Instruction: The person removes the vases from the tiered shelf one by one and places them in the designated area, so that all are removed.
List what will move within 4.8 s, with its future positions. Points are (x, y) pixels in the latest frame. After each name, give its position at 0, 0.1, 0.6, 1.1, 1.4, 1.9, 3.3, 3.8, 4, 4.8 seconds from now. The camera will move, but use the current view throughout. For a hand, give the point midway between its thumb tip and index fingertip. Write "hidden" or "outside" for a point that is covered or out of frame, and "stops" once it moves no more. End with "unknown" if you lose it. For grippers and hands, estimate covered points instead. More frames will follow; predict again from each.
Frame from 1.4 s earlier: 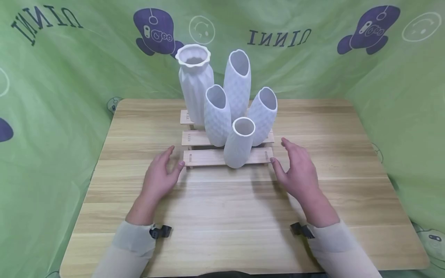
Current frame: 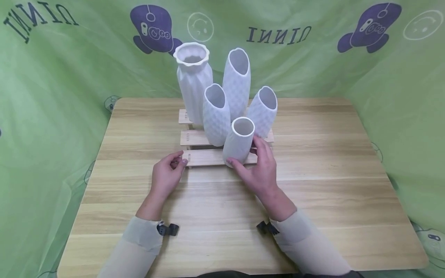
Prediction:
smooth white vase with round opening: (238, 143) (238, 143) (239, 146) (249, 149) (258, 150) (271, 148) (302, 128) (302, 123) (301, 120) (297, 111)
right hand: (239, 147) (240, 147) (240, 151) (250, 155) (259, 156) (272, 154) (303, 134) (303, 126) (302, 124) (298, 113)

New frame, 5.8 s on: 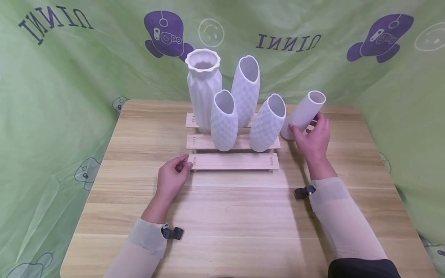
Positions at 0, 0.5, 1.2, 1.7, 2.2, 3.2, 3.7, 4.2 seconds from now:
short white diamond-textured vase: (268, 123) (268, 123) (268, 123) (268, 123) (268, 123) (274, 126) (285, 130) (294, 134)
right hand: (305, 117) (310, 118) (299, 122) (283, 125) (271, 127) (275, 130) (286, 135) (295, 138)

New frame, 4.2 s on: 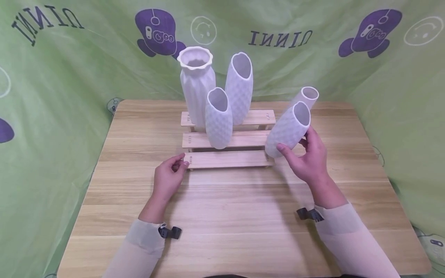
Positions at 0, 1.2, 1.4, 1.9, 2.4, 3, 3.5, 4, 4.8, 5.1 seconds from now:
short white diamond-textured vase: (288, 130) (304, 132) (305, 132) (310, 131) (317, 128) (322, 123) (323, 119) stops
right hand: (289, 134) (305, 137) (306, 137) (312, 135) (320, 131) (324, 124) (325, 120) stops

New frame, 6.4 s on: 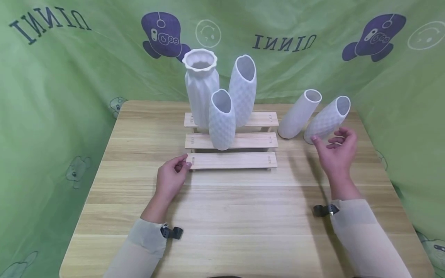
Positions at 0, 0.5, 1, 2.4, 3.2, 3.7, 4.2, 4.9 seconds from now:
short white diamond-textured vase: (222, 120) (222, 120) (222, 120) (222, 120) (222, 120) (222, 120) (225, 121) (239, 123)
right hand: (329, 132) (314, 132) (292, 132) (234, 135) (222, 130) (222, 129) (226, 130) (238, 133)

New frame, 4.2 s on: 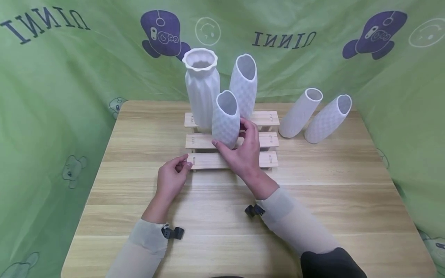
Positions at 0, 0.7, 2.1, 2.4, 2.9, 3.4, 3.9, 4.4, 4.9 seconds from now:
short white diamond-textured vase: (226, 120) (239, 122) (274, 120) (281, 121) (294, 122) (305, 122) (307, 125) (303, 128) (300, 132)
right hand: (227, 130) (240, 133) (273, 131) (279, 131) (291, 132) (301, 132) (304, 133) (301, 135) (299, 139)

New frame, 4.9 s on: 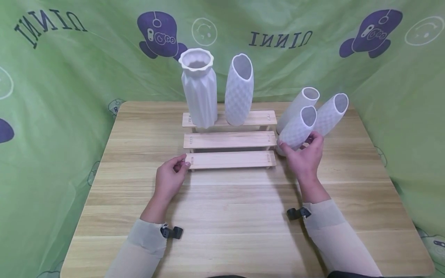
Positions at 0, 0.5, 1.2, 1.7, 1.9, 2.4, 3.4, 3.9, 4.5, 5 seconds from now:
right hand: (296, 137) (295, 139) (295, 139) (298, 138) (298, 139) (296, 138) (271, 137) (257, 132) (246, 117) (239, 105)

